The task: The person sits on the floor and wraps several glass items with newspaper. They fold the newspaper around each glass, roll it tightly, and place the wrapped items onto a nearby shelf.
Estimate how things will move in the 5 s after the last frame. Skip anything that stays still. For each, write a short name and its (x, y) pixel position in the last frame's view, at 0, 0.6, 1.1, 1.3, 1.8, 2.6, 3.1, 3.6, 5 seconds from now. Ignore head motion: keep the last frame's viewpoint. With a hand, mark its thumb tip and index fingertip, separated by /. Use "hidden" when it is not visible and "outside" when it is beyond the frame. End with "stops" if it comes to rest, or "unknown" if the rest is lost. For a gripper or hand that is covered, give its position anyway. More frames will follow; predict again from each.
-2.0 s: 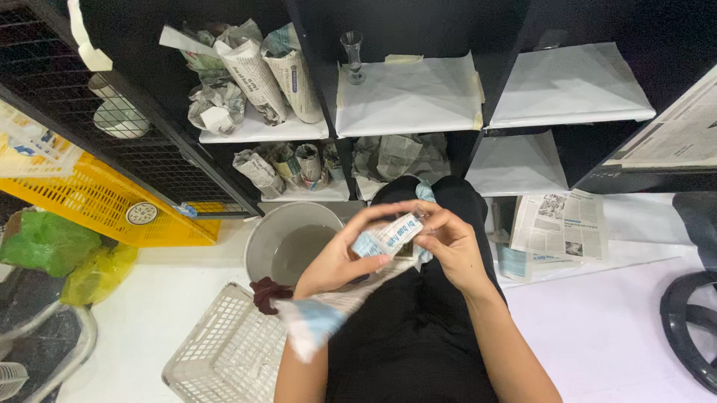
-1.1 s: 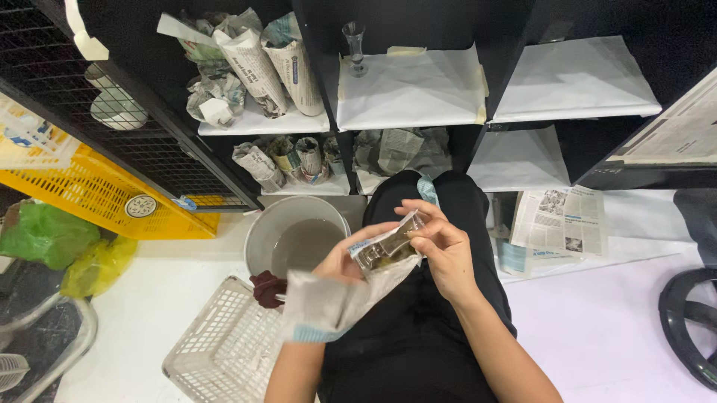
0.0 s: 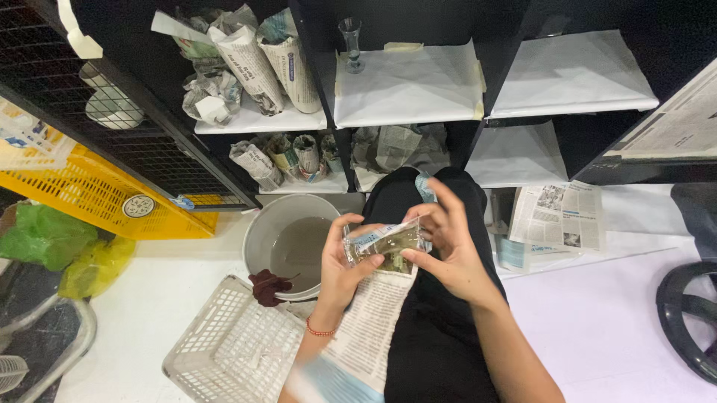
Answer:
small clear footed glass: (388, 244) (396, 239) (398, 239) (398, 242) (402, 240) (407, 230) (407, 241) (413, 240) (419, 253)
long newspaper strip: (364, 319) (360, 296) (389, 272) (395, 295) (388, 277) (397, 272) (399, 276) (405, 273) (433, 289)
left hand: (382, 256)/(364, 217) (407, 260)/(403, 234) (394, 251)/(402, 243) (399, 253)/(404, 235) (408, 260)/(409, 245) (420, 275)/(417, 252) (398, 264)/(421, 268) (419, 282)/(429, 258) (415, 270)/(422, 261)
right hand: (405, 256)/(415, 207) (410, 247)/(424, 216) (416, 262)/(411, 249) (418, 272)/(421, 238) (423, 259)/(421, 229) (426, 247)/(427, 227) (433, 261)/(424, 253) (436, 266)/(444, 238) (439, 275)/(443, 257)

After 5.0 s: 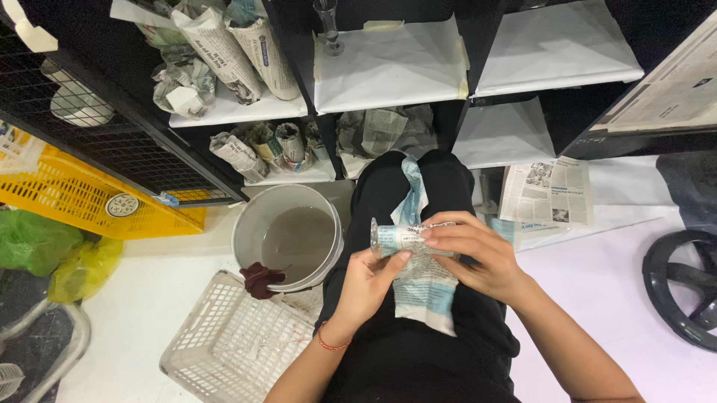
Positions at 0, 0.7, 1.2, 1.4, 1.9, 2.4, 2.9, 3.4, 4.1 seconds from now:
long newspaper strip: (423, 274) (412, 246) (414, 244) (416, 249) (408, 252) (414, 254) (411, 256) (415, 267) (411, 247)
left hand: (405, 257)/(412, 247) (399, 249)/(412, 240) (397, 254)/(404, 246) (410, 259)/(414, 243) (407, 260)/(419, 259) (406, 268)/(412, 272) (411, 270)/(418, 260) (413, 264)/(418, 243) (415, 265)/(422, 261)
right hand: (428, 260)/(431, 241) (427, 251)/(431, 240) (429, 266)/(428, 248) (430, 257)/(430, 235) (425, 260)/(417, 238) (430, 268)/(420, 251) (423, 265)/(420, 234) (427, 271)/(420, 231) (425, 256)/(414, 238)

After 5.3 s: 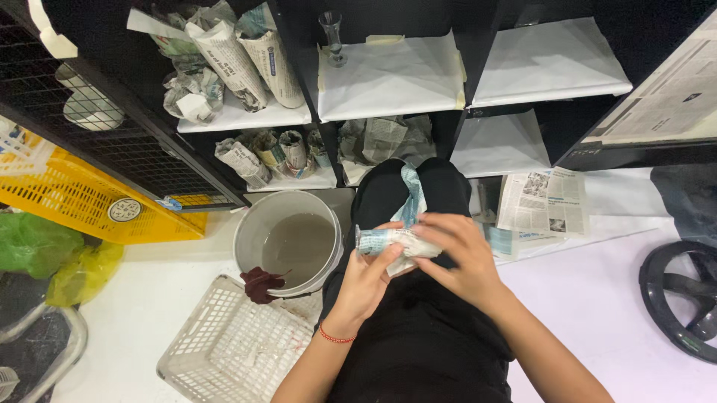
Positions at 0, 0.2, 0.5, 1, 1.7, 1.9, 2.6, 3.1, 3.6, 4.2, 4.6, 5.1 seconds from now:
small clear footed glass: (394, 242) (398, 245) (407, 245) (430, 243) hidden hidden (436, 57) (441, 47) stops
long newspaper strip: (401, 245) (407, 244) (414, 242) (435, 234) (441, 238) (440, 219) (436, 50) (442, 41) stops
small clear footed glass: (333, 38) (333, 38) (333, 38) (333, 38) (333, 38) (333, 38) (333, 38) (333, 38) (333, 38) (333, 38) (333, 38) (347, 69)
blue and white newspaper piece: (410, 196) (410, 196) (410, 196) (410, 196) (410, 196) (410, 196) (410, 196) (410, 196) (417, 206) (367, 174) (327, 141) (324, 122)
left hand: (397, 246)/(402, 224) (398, 259)/(399, 237) (412, 260)/(411, 231) (434, 256)/(426, 215) (431, 244)/(436, 223) (430, 230)/(431, 208) (438, 60)/(426, 41) (446, 81)/(432, 47) (399, 220)/(389, 211) (339, 208)/(321, 196) (326, 135)/(322, 132) (314, 114)/(318, 115)
right hand: (415, 260)/(419, 229) (423, 263)/(431, 217) (430, 255)/(438, 216) (444, 235)/(448, 224) (445, 249)/(461, 239) (447, 226)/(460, 217) (435, 79)/(449, 38) (456, 107)/(465, 75) (422, 213)/(433, 203) (412, 149)/(429, 129) (347, 55)/(330, 15) (353, 69)/(357, 62)

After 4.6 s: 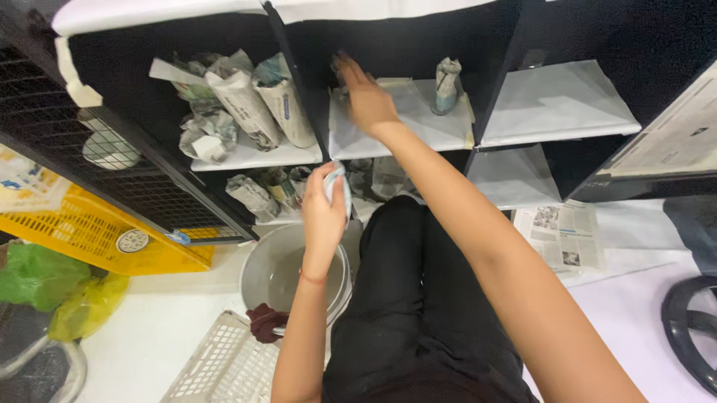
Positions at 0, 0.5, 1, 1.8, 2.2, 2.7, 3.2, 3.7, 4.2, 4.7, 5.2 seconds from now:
small clear footed glass: (341, 76) (357, 113) (404, 231) (409, 276) (413, 270) (451, 296) (454, 311) (451, 316) (440, 311) (429, 320) hidden
blue and white newspaper piece: (338, 187) (335, 167) (400, 212) (425, 293) (428, 284) (441, 323) (450, 312) (447, 330) (448, 342) (449, 340) (456, 341)
left hand: (336, 176)/(332, 172) (325, 155)/(328, 155) (366, 232)/(388, 192) (416, 305)/(417, 250) (415, 292)/(400, 249) (431, 336)/(425, 290) (427, 350)/(431, 313) (434, 326)/(444, 305) (446, 300)/(462, 289) (448, 312)/(460, 291) (433, 331)/(441, 293)
right hand: (356, 98)/(340, 62) (363, 113)/(367, 107) (414, 214)/(416, 211) (429, 268)/(429, 265) (443, 269)/(453, 258) (469, 305)/(474, 276) (476, 317)/(498, 310) (465, 328)/(473, 291) (470, 298)/(484, 288) (460, 305)/(477, 293) (455, 332)/(461, 280)

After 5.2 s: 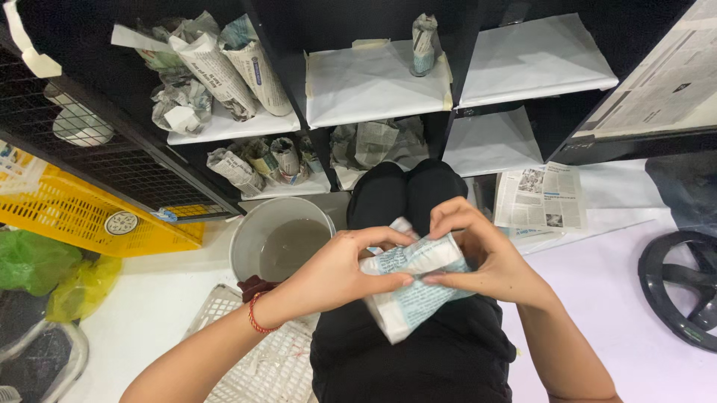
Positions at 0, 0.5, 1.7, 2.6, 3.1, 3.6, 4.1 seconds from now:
small clear footed glass: hidden hidden (404, 244) (403, 256) (404, 257) (399, 263) (399, 262)
blue and white newspaper piece: (412, 280) (414, 276) (411, 272) (407, 271) (410, 281) (407, 275) (409, 264)
left hand: (406, 284)/(415, 249) (398, 275)/(409, 226) (398, 270)/(418, 263) (404, 274)/(412, 265) (405, 279)/(415, 255) (405, 280)/(415, 244) (398, 276)/(405, 237)
right hand: (428, 285)/(432, 234) (424, 275)/(412, 238) (433, 261)/(432, 236) (429, 278)/(423, 242) (433, 279)/(423, 251) (433, 281)/(421, 262) (434, 283)/(428, 237)

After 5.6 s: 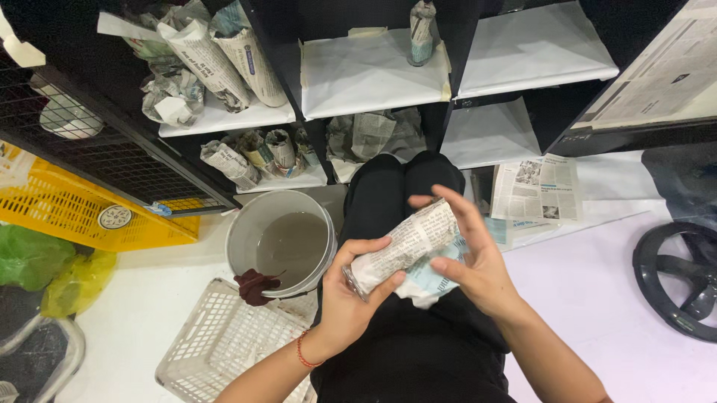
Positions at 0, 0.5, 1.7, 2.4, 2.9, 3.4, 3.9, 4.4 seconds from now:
blue and white newspaper piece: (410, 253) (414, 240) (389, 226) (390, 231) (419, 273) (439, 256) (420, 277) (429, 284)
left hand: (403, 277)/(388, 245) (419, 305)/(396, 256) (407, 222)/(396, 208) (409, 226)/(402, 227) (470, 267)/(448, 250) (459, 275)/(420, 243) (470, 312)/(448, 231) (474, 314)/(488, 233)
right hand: (434, 266)/(437, 199) (423, 250)/(420, 213) (399, 267)/(421, 230) (432, 245)/(414, 240) (437, 252)/(419, 241) (484, 212)/(473, 230) (454, 235)/(440, 226) (452, 234)/(432, 221)

